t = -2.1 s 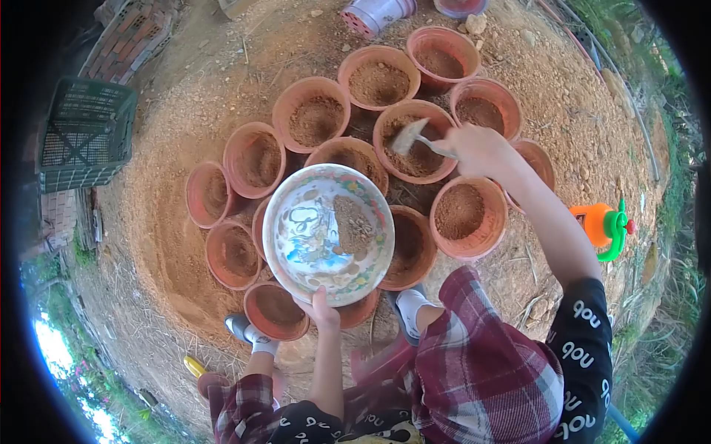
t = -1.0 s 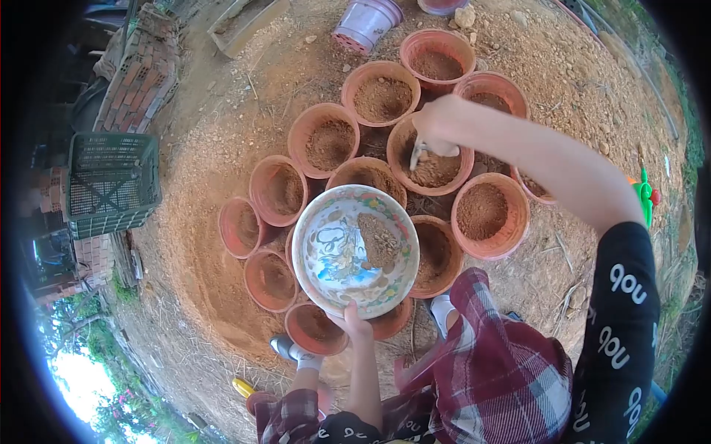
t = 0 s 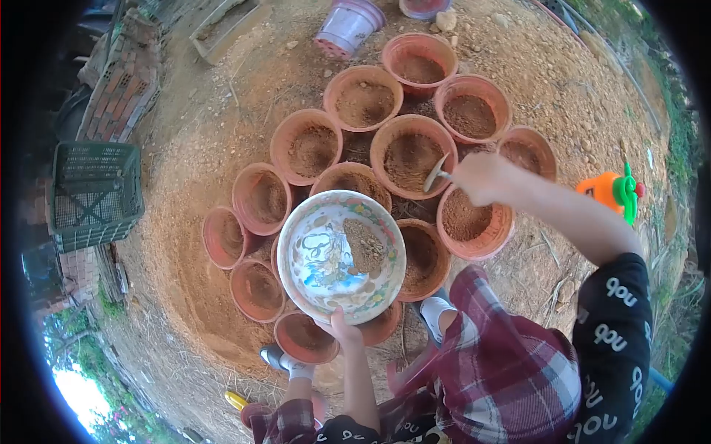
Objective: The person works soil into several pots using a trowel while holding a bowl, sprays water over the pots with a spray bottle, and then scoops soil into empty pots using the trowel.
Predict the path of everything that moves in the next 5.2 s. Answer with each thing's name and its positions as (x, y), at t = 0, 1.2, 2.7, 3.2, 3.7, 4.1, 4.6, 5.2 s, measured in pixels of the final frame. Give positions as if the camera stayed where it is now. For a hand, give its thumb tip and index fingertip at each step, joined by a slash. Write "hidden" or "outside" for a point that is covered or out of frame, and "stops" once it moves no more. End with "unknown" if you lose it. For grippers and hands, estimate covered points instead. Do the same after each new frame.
white floral bowl: (341, 258) (341, 281) (348, 262) stops
metal garden trowel: (439, 173) (539, 264) (481, 244) (530, 233) (490, 228) (492, 244) (493, 244) (503, 242)
left hand: (339, 310)/(310, 293) (341, 314)/(304, 306) (342, 308)/(300, 287) (338, 307)/(307, 287) (342, 309)/(309, 291) stops
right hand: (482, 187)/(472, 185) (555, 299)/(553, 291) (530, 280)/(510, 240) (563, 273)/(553, 238) (518, 264)/(500, 243) (525, 272)/(506, 258) (524, 276)/(512, 246) (539, 277)/(518, 245)

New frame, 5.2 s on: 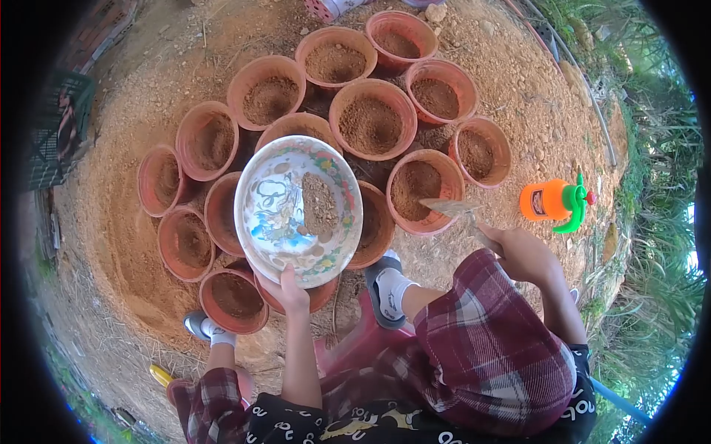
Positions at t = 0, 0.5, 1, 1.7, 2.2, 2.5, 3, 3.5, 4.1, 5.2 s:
metal garden trowel: (463, 214) (450, 215) (469, 220) (451, 234) (454, 191) (460, 220) (440, 192) (454, 182) (429, 181) (441, 193)
right hand: (497, 252)/(479, 219) (466, 249)/(460, 220) (502, 254)/(483, 234) (479, 255)/(469, 235) (473, 231)/(460, 196) (498, 257)/(481, 241) (475, 229)/(456, 210) (504, 206)/(483, 198) (475, 203)/(472, 203) (477, 234)/(456, 205)

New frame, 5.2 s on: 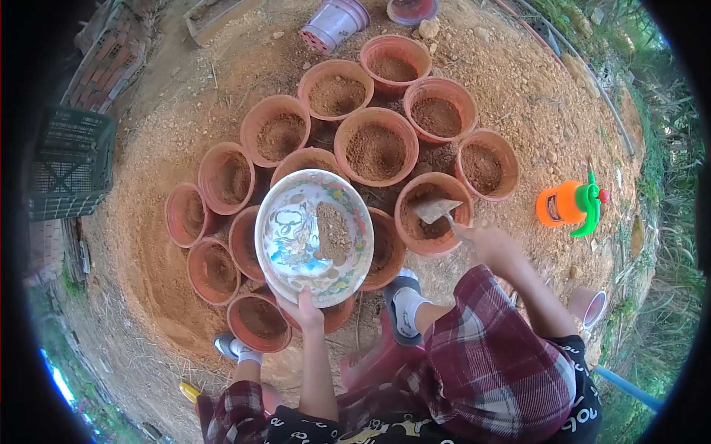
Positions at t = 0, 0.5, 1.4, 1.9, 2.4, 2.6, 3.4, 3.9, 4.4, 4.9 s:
white floral bowl: hidden hidden (315, 235) (330, 220) (328, 220) (335, 218) (333, 232) stops
metal garden trowel: (443, 212) (448, 234) (483, 227) (425, 244) (431, 243) (466, 225) (538, 194) (523, 195) (497, 211) (512, 182)
right hand: (482, 249)/(459, 222) (476, 266)/(465, 242) (507, 270)/(502, 247) (467, 273)/(451, 259) (487, 269)/(465, 263) (521, 260)/(492, 253) (544, 229)/(541, 211) (545, 232)/(535, 208) (510, 254)/(503, 239) (536, 213)/(527, 195)

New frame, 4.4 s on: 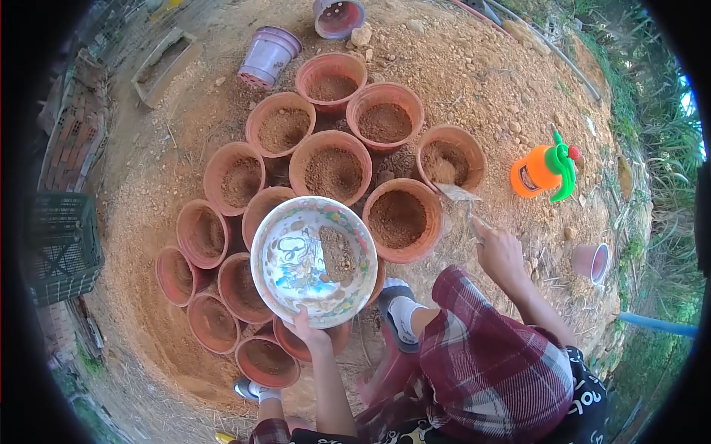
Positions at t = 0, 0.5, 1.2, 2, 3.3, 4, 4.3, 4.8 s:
metal garden trowel: (464, 200) (474, 167) (474, 197) (462, 158) (466, 183) (457, 182) (462, 172) (457, 185)
right hand: (488, 238)/(478, 225) (506, 190)/(493, 175) (507, 229)/(491, 211) (490, 185)/(482, 174) (496, 202)/(484, 187) (483, 204)/(477, 198) (485, 216)/(476, 196) (485, 212)/(475, 196)

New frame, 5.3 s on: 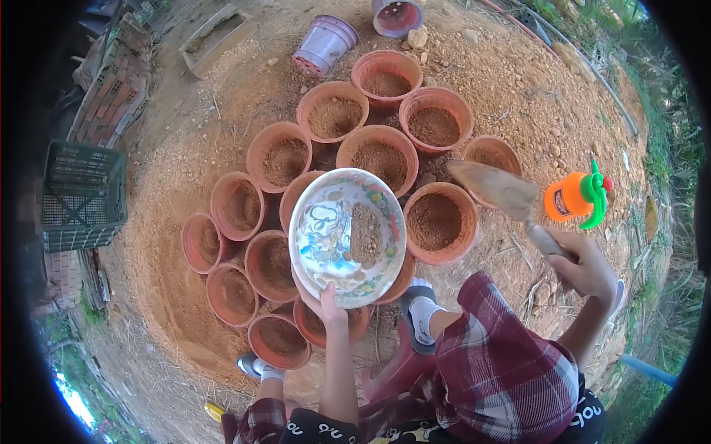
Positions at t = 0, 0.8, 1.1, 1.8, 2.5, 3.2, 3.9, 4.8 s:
metal garden trowel: (517, 208) (427, 245) (447, 222) (490, 119) (456, 129) (449, 119) (448, 122) (454, 143)
left hand: (328, 286)/(298, 261) (325, 291)/(297, 268) (317, 286)/(310, 267) (324, 287)/(312, 273) (319, 285)/(316, 267) (322, 285)/(312, 266) (322, 286)/(308, 267) (321, 286)/(305, 267)
right hand: (551, 260)/(542, 236) (480, 260)/(462, 255) (504, 246)/(483, 244) (514, 156)/(506, 133) (486, 145)/(480, 142) (479, 132)/(479, 129) (478, 152)/(467, 142) (483, 159)/(483, 156)

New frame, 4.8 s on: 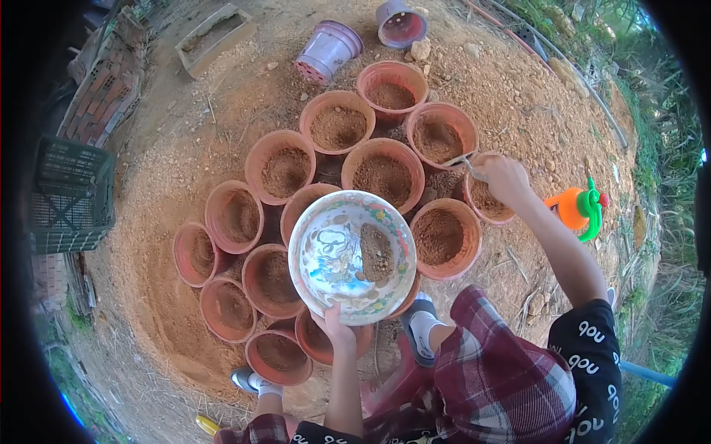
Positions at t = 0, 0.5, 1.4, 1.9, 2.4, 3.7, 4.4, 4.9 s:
white floral bowl: (352, 258) (351, 258) (350, 259) (350, 259) (347, 259) (351, 258) (330, 254) (344, 259)
metal garden trowel: (463, 161) (474, 153) (465, 132) (476, 129) (463, 165) (453, 131) (440, 228) (426, 244)
left hand: (333, 305)/(312, 284) (333, 306)/(311, 284) (332, 308)/(314, 288) (332, 309)/(315, 290) (331, 308)/(311, 289) (334, 307)/(306, 282) (319, 306)/(277, 282) (343, 308)/(286, 286)
right hand: (491, 177)/(491, 174) (511, 164)/(496, 155) (494, 157)/(483, 150) (521, 151)/(499, 134) (493, 182)/(482, 181) (483, 135)/(478, 131) (493, 241)/(478, 241) (474, 256)/(456, 251)

